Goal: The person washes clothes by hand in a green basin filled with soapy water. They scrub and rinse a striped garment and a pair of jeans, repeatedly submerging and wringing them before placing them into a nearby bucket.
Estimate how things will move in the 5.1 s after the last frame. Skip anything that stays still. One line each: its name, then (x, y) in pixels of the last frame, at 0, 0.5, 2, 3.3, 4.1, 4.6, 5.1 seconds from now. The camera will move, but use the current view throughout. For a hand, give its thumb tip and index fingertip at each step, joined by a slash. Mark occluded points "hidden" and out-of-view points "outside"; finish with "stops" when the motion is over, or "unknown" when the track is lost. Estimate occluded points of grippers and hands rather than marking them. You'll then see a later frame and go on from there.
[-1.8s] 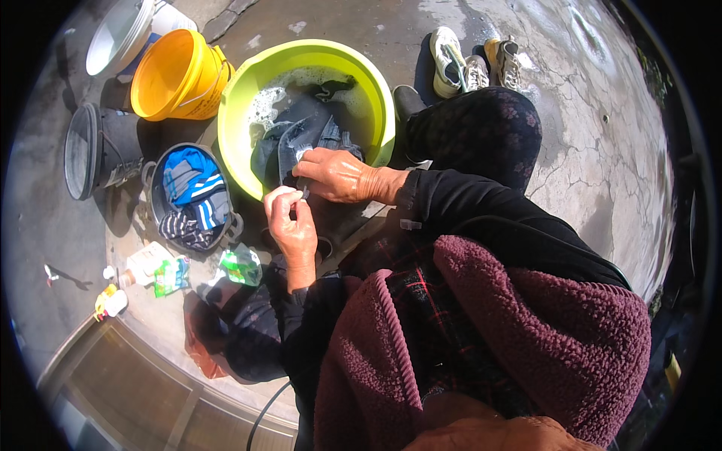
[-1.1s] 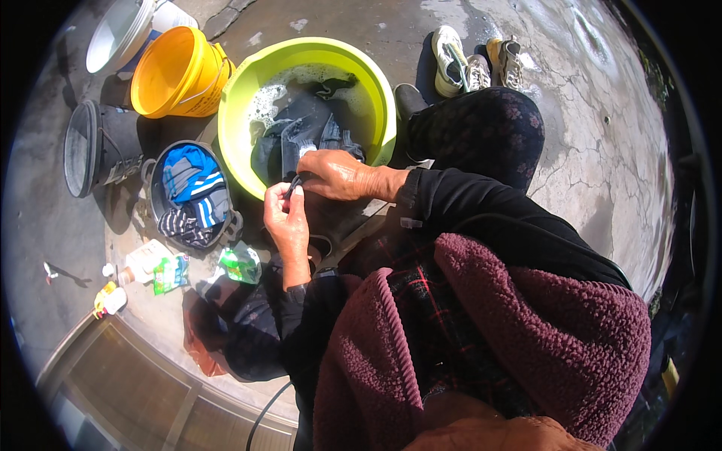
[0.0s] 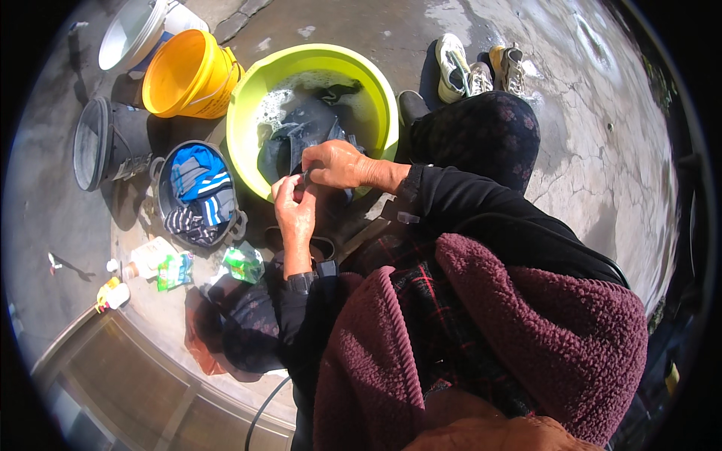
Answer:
left hand: (312, 187)/(302, 176) (320, 193)/(314, 192) (302, 176)/(302, 169) (312, 183)/(312, 177) stops

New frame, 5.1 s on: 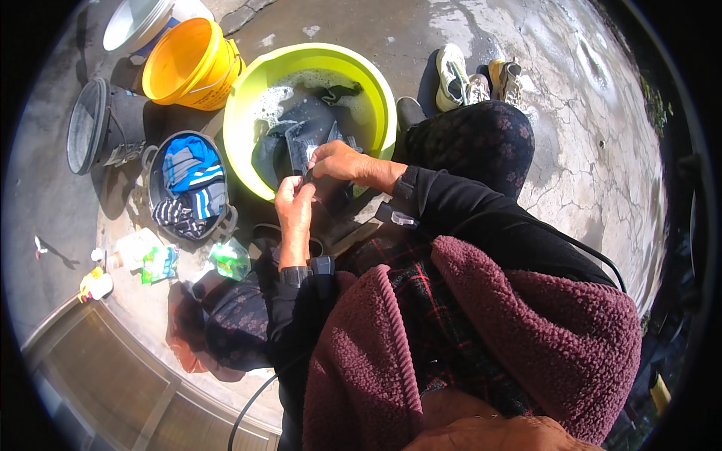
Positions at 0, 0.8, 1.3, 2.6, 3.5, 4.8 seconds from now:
dark blue jeans: (302, 135) (301, 137) (303, 136) (302, 137) (302, 151) (311, 156)
left hand: (310, 183)/(308, 178) (306, 184)/(308, 181) (307, 178)/(308, 180) (308, 182)/(302, 167) (270, 170)/(272, 164) (320, 210)/(318, 204)
right hand: (314, 175)/(310, 170) (311, 176)/(313, 171) (313, 175)/(317, 171) (309, 174)/(311, 176) (306, 152)/(306, 155) (321, 129)/(324, 135)

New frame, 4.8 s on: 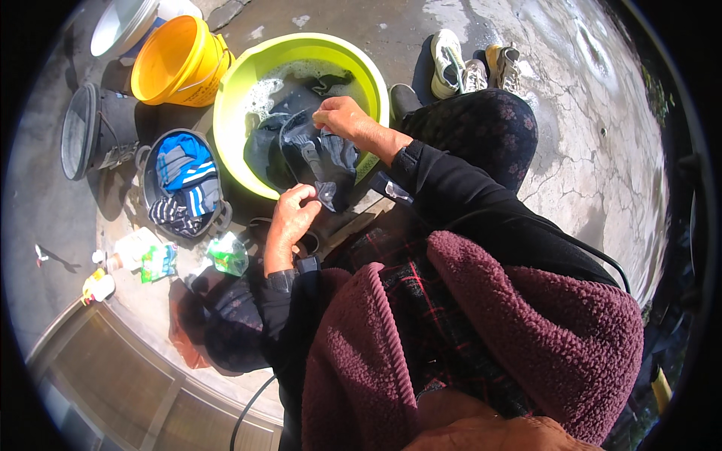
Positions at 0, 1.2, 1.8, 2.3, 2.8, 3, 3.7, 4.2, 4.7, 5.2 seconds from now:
dark blue jeans: (302, 149) (302, 147) (283, 141) (274, 164) (282, 164) (279, 161) (273, 156) (278, 159) (287, 164) (293, 165)
left hand: (313, 203)/(311, 197) (287, 166)/(285, 145) (235, 186)/(233, 152) (215, 211)/(209, 180) (232, 205)/(230, 171) (219, 206)/(215, 172) (202, 211)/(199, 177) (216, 213)/(213, 180) (244, 197)/(242, 186) (251, 215)/(239, 212)
right hand: (311, 120)/(315, 126) (311, 126)/(304, 126) (307, 110)/(300, 107) (317, 197)/(311, 202) (294, 189)/(301, 176) (289, 169)/(296, 167) (305, 186)/(306, 180) (306, 167)/(332, 173) (314, 153)/(319, 153) (325, 133)/(327, 127)

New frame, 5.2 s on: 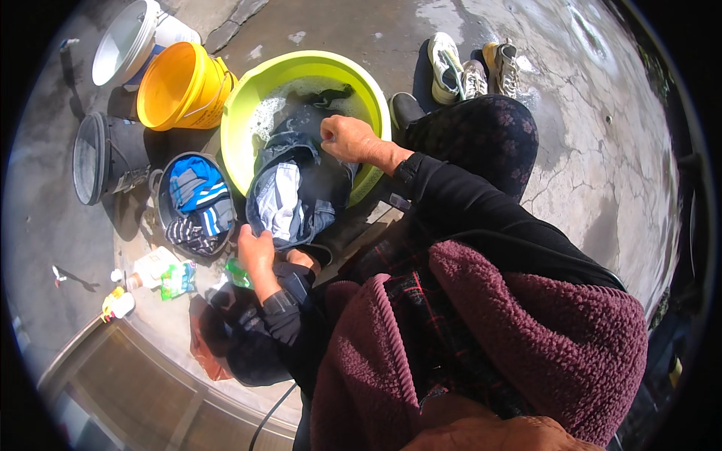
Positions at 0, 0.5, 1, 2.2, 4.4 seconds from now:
dark blue jeans: (300, 180) (300, 181) (294, 175) (164, 86) (364, 113)
left hand: (264, 231)/(253, 228) (268, 212)/(249, 212) (248, 213)/(241, 205) unknown
right hand: (328, 148)/(330, 142) (332, 189)/(339, 182) (329, 141)/(329, 134) unknown

